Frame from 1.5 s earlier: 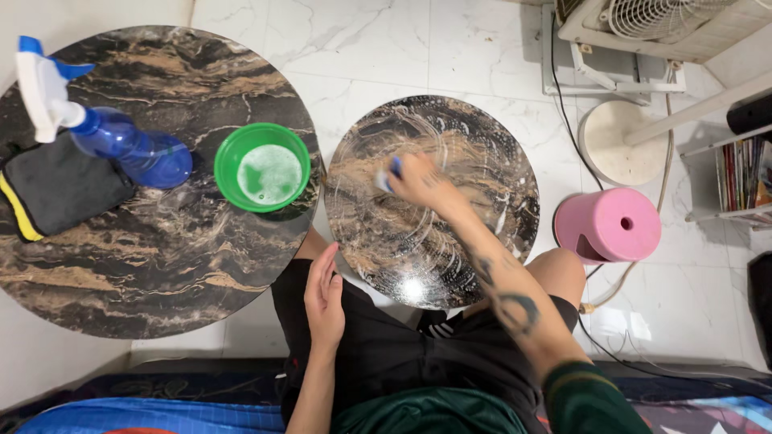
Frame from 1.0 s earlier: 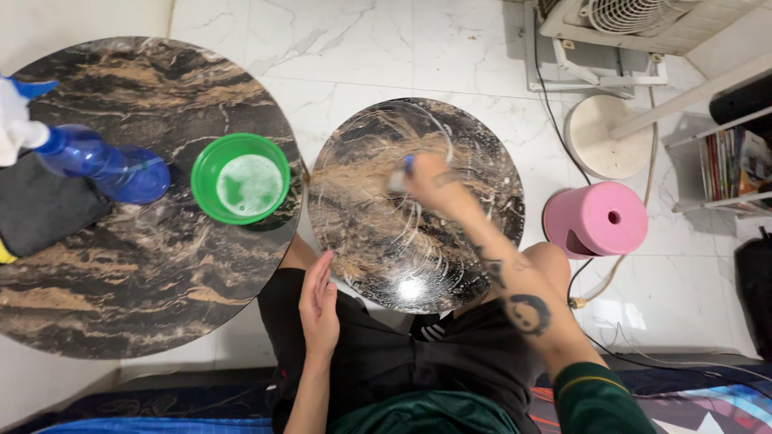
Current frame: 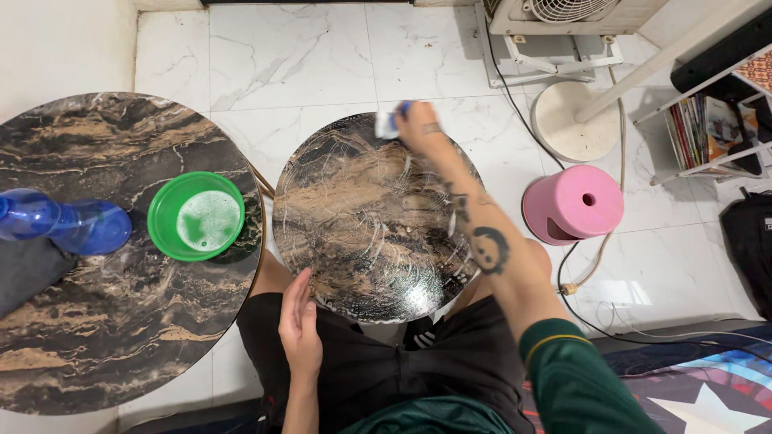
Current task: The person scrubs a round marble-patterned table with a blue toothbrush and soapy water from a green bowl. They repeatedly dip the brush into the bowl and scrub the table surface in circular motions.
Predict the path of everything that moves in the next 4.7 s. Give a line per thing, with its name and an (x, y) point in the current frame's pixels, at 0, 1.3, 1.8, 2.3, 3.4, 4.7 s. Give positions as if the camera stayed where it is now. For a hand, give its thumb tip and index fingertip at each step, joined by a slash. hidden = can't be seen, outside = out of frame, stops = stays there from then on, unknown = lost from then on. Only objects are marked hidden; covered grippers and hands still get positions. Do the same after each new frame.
blue brush with white bristles: (396, 117) (469, 219) (470, 248) (472, 251) (479, 300) (461, 227)
left hand: (310, 304)/(305, 274) (323, 310)/(317, 282) (334, 312)/(329, 285) (344, 316)/(313, 298) (323, 309)/(293, 284) (338, 295)/(339, 279)
right hand: (398, 119)/(393, 124) (477, 222)/(472, 216) (483, 250)/(475, 242) (480, 257)/(474, 249) (472, 312)/(470, 303) (467, 230)/(463, 226)

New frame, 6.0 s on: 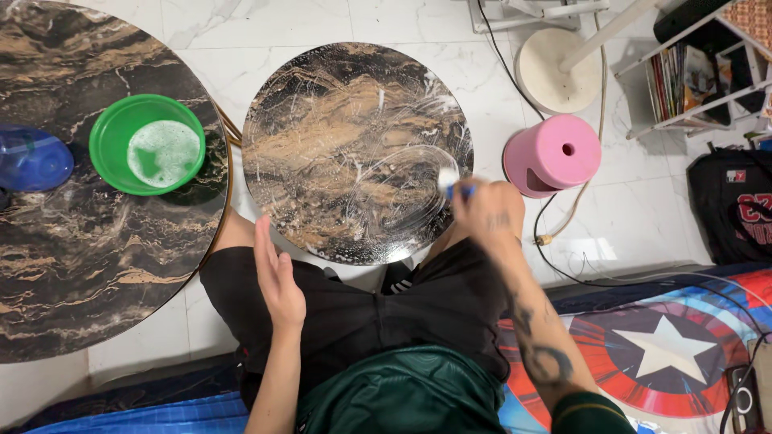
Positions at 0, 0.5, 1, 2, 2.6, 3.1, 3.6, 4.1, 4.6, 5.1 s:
blue brush with white bristles: (456, 188) (431, 157) (395, 191) (403, 181) (417, 146) (389, 136) (382, 131) (329, 174) (342, 217) (355, 191)
left hand: (285, 253)/(260, 221) (310, 248)/(304, 219) (314, 248)/(312, 221) (310, 214)/(310, 189) (294, 210)/(302, 179) (298, 196)/(303, 154) (300, 182)/(302, 142) (275, 182)/(271, 152) (282, 187)/(277, 154) (320, 248)/(319, 212)
right hand: (450, 189)/(451, 188) (430, 161)/(428, 160) (404, 185)/(401, 183) (411, 187)/(412, 177) (415, 153)/(414, 147) (387, 147)/(382, 145) (379, 143)/(379, 139) (342, 180)/(334, 172) (353, 217)/(343, 207) (361, 192)/(354, 184)

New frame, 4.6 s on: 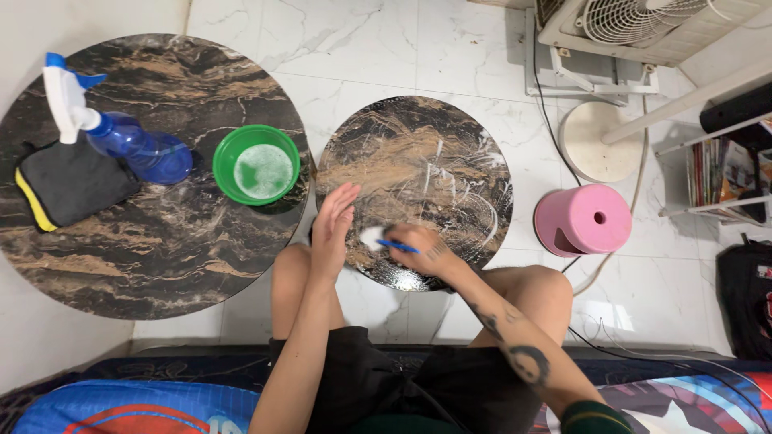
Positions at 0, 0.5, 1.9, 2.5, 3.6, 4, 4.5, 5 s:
blue brush with white bristles: (386, 242) (401, 222) (383, 218) (369, 226) (375, 137) (456, 115) (452, 143) (438, 199)
green plastic bowl: (256, 165) (256, 165) (266, 157) (273, 154) (290, 206) (274, 200) (274, 192) (276, 193)
left hand: (349, 212)/(349, 185) (373, 271)/(378, 241) (244, 183)/(225, 158) (249, 183)/(230, 154) (264, 236)/(245, 204) (251, 229)/(232, 199) stops
right hand: (395, 245)/(389, 234) (406, 223)/(401, 215) (388, 214)/(382, 214) (375, 221)/(370, 221) (378, 145)/(378, 143) (453, 117)/(454, 115) (450, 156)/(446, 155) (437, 203)/(435, 206)

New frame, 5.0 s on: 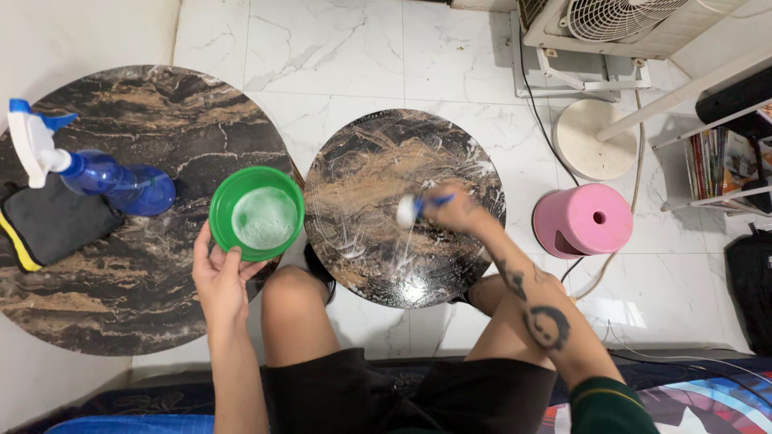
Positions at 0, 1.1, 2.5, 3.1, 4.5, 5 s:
blue brush with white bristles: (422, 205) (382, 205) (399, 266) (399, 265) (451, 207) (444, 201)
green plastic bowl: (257, 213) (249, 214) (234, 192) stops
left hand: (236, 246)/(213, 217) (231, 247)/(205, 216) (222, 224)/(193, 202) (236, 251)/(201, 236) (360, 317)/(367, 294) (361, 312)/(364, 285)
right hand: (422, 208)/(420, 212) (378, 218)/(376, 215) (407, 271)/(404, 265) (409, 268)/(404, 265) (444, 213)/(451, 216) (445, 202)/(445, 199)

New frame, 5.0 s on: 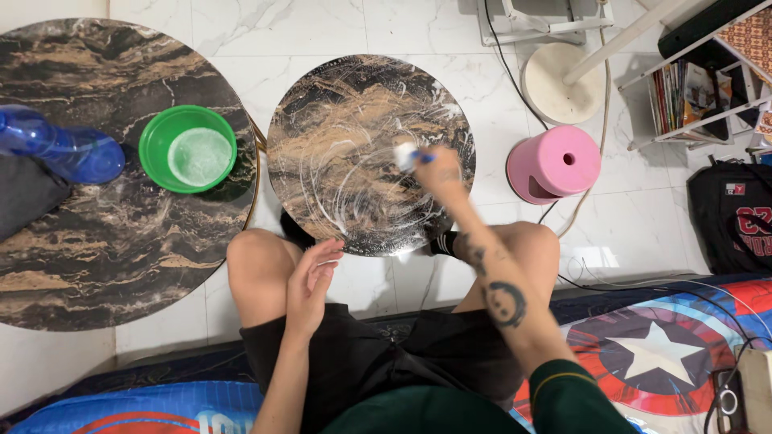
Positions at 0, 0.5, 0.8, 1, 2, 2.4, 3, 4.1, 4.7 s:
blue brush with white bristles: (415, 157) (385, 187) (433, 138) (364, 110) (463, 73) (468, 187) (433, 207) (430, 203) (405, 138)
left hand: (332, 268)/(334, 241) (334, 268)/(334, 241) (335, 267)/(335, 240) (334, 265)/(334, 238) (335, 259)/(335, 234) (332, 257)/(333, 232) (328, 254)/(329, 230) (319, 268)/(321, 243) (300, 273)/(312, 245)
right hand: (416, 157)/(416, 155) (397, 182)/(395, 182) (430, 150)/(433, 150) (370, 118)/(366, 114) (456, 84)/(453, 80) (469, 192)/(465, 189) (431, 213)/(429, 210) (422, 206)/(429, 210) (400, 144)/(406, 148)

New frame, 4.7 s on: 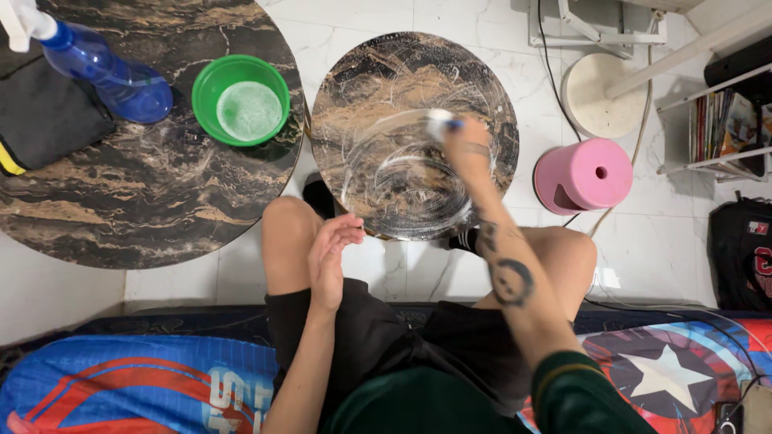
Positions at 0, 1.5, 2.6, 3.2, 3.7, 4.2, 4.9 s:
blue brush with white bristles: (448, 124) (388, 146) (351, 87) (403, 148) (412, 203) (476, 102) (500, 109)
right hand: (442, 130)/(447, 135) (397, 155)/(396, 151) (356, 92)/(355, 95) (414, 151)/(410, 149) (424, 202)/(423, 202) (478, 113)/(469, 112) (502, 119)/(495, 119)

